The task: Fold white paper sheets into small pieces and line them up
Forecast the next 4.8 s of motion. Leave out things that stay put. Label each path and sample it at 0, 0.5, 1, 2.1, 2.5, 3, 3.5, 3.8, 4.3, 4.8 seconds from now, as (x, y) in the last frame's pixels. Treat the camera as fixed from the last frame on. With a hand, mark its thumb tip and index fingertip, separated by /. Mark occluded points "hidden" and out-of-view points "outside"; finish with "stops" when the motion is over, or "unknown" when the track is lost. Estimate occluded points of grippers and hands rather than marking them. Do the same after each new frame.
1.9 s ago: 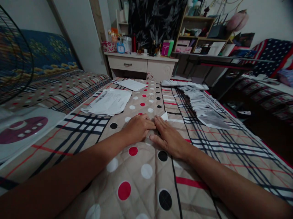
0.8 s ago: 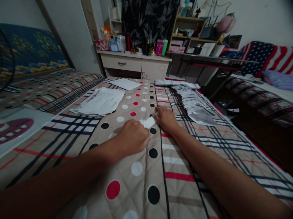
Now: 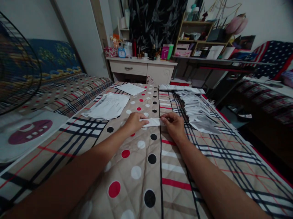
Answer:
small folded white paper: (152, 122) (148, 120) (150, 124) (209, 129) (205, 130) (204, 124) (200, 125) hidden hidden hidden
left hand: (149, 123)/(148, 121) (136, 122)/(145, 116) (143, 125)/(149, 117) (147, 118)/(149, 123) (148, 121)/(149, 123) (148, 122)/(150, 123) (148, 123)/(150, 123) (148, 122)/(150, 122) (124, 109)/(125, 105) (115, 120)/(118, 110)
right hand: (162, 118)/(161, 118) (160, 119)/(159, 119) (158, 123)/(156, 123) (213, 128)/(215, 132) (213, 127)/(214, 126) (208, 121)/(209, 121) (209, 124)/(208, 120) (181, 126)/(179, 121) (154, 126)/(151, 126) (155, 126)/(151, 126)

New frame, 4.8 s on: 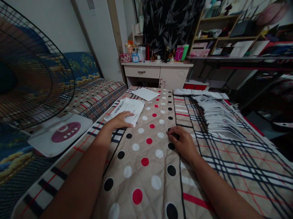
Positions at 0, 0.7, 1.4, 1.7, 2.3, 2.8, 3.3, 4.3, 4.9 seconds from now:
white paper sheet with printed text: (129, 110) (128, 110) (157, 119) (163, 121) (164, 121) (163, 121) (163, 124) (162, 126) (164, 131)
left hand: (132, 126)/(134, 116) (130, 124)/(131, 121) (167, 135)/(168, 136) (153, 121)/(158, 119) (154, 127)/(148, 130) (161, 134)/(170, 130) (160, 129)/(156, 117) (157, 125)/(158, 113) (160, 124)/(153, 125)
right hand: (172, 136)/(168, 135) (171, 135)/(168, 134) (171, 137)/(168, 124) (175, 132)/(172, 130) (178, 129)/(183, 119) (173, 135)/(167, 123) (168, 128)/(173, 118) (171, 126)/(173, 118) (174, 123)/(174, 120)

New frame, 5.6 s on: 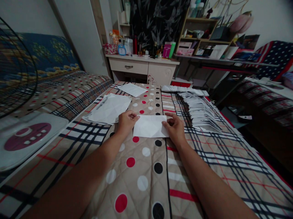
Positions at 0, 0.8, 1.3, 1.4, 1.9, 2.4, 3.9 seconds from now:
white paper sheet with printed text: (151, 126) (150, 126) (155, 116) (154, 118) (151, 116) (152, 117) (148, 130)
left hand: (140, 117)/(137, 117) (134, 117)/(138, 118) (151, 129)/(153, 120) (150, 128)/(152, 122) (147, 123)/(147, 124) (146, 123)/(144, 115) (147, 125)/(147, 117)
right hand: (163, 122)/(164, 114) (164, 123)/(161, 121) (166, 120)/(164, 116) (165, 121)/(162, 117) (159, 123)/(159, 121) (160, 123)/(164, 114) (155, 123)/(156, 120)

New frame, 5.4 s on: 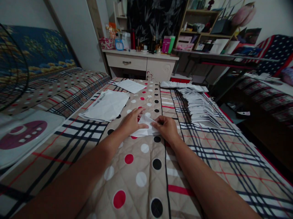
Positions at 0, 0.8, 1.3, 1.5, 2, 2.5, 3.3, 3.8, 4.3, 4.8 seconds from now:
white paper sheet with printed text: (146, 127) (148, 126) (147, 127) (147, 127) (146, 127) (147, 124) (149, 116) (146, 129) (146, 131) (147, 129)
left hand: (147, 127)/(146, 109) (146, 133)/(149, 128) (140, 127)/(142, 125) (135, 126)/(140, 128) (133, 126)/(136, 127) (144, 135)/(147, 134) (142, 112)/(143, 107) (140, 125)/(143, 121) (143, 127)/(137, 128) (144, 125)/(141, 124)
right hand: (153, 124)/(154, 124) (155, 131)/(153, 128) (158, 127)/(156, 122) (161, 126)/(156, 126) (164, 126)/(157, 126) (162, 127)/(156, 127) (156, 117)/(156, 119) (156, 125)/(154, 121) (153, 123)/(155, 125) (153, 124)/(157, 125)

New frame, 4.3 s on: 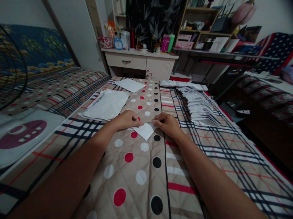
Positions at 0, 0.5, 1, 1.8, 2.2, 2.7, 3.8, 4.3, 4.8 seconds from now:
white paper sheet with printed text: (146, 130) (147, 127) (150, 130) (150, 126) (153, 113) (149, 110) (149, 116) (154, 117) (152, 121)
left hand: (143, 125)/(137, 126) (144, 124)/(141, 123) (148, 122)/(147, 123) (139, 118)/(134, 123) (135, 109)/(134, 115) (147, 113)/(145, 107) (148, 122)/(149, 120) (147, 120)/(156, 116) (143, 121)/(151, 118)
right hand: (153, 122)/(155, 123) (153, 123)/(156, 124) (152, 122)/(152, 124) (160, 121)/(164, 125) (163, 115)/(166, 121) (155, 118)/(155, 120) (148, 120)/(153, 116) (157, 119)/(158, 112) (160, 119)/(159, 111)

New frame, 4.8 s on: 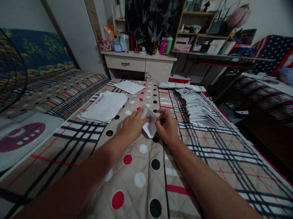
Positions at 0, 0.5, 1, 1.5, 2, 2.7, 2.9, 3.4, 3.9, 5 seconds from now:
white paper sheet with printed text: (151, 122) (147, 115) (147, 120) (149, 123) (150, 125) (151, 124) (151, 125) (151, 126) (149, 127) (146, 121)
left hand: (142, 123)/(150, 120) (148, 121)/(146, 122) (149, 121)/(146, 116) (148, 118)/(147, 114) (149, 117)/(150, 121) (147, 119)/(148, 118) (147, 118)/(149, 119) (148, 120)/(150, 121) (149, 119)/(149, 119) (146, 113)/(147, 123)
right hand: (158, 120)/(158, 112) (157, 115)/(156, 121) (152, 118)/(155, 124) (152, 117)/(156, 125) (148, 122)/(150, 123) (152, 118)/(153, 125) (151, 118)/(155, 126) (153, 120)/(150, 122) (153, 120)/(151, 125) (147, 123)/(146, 117)

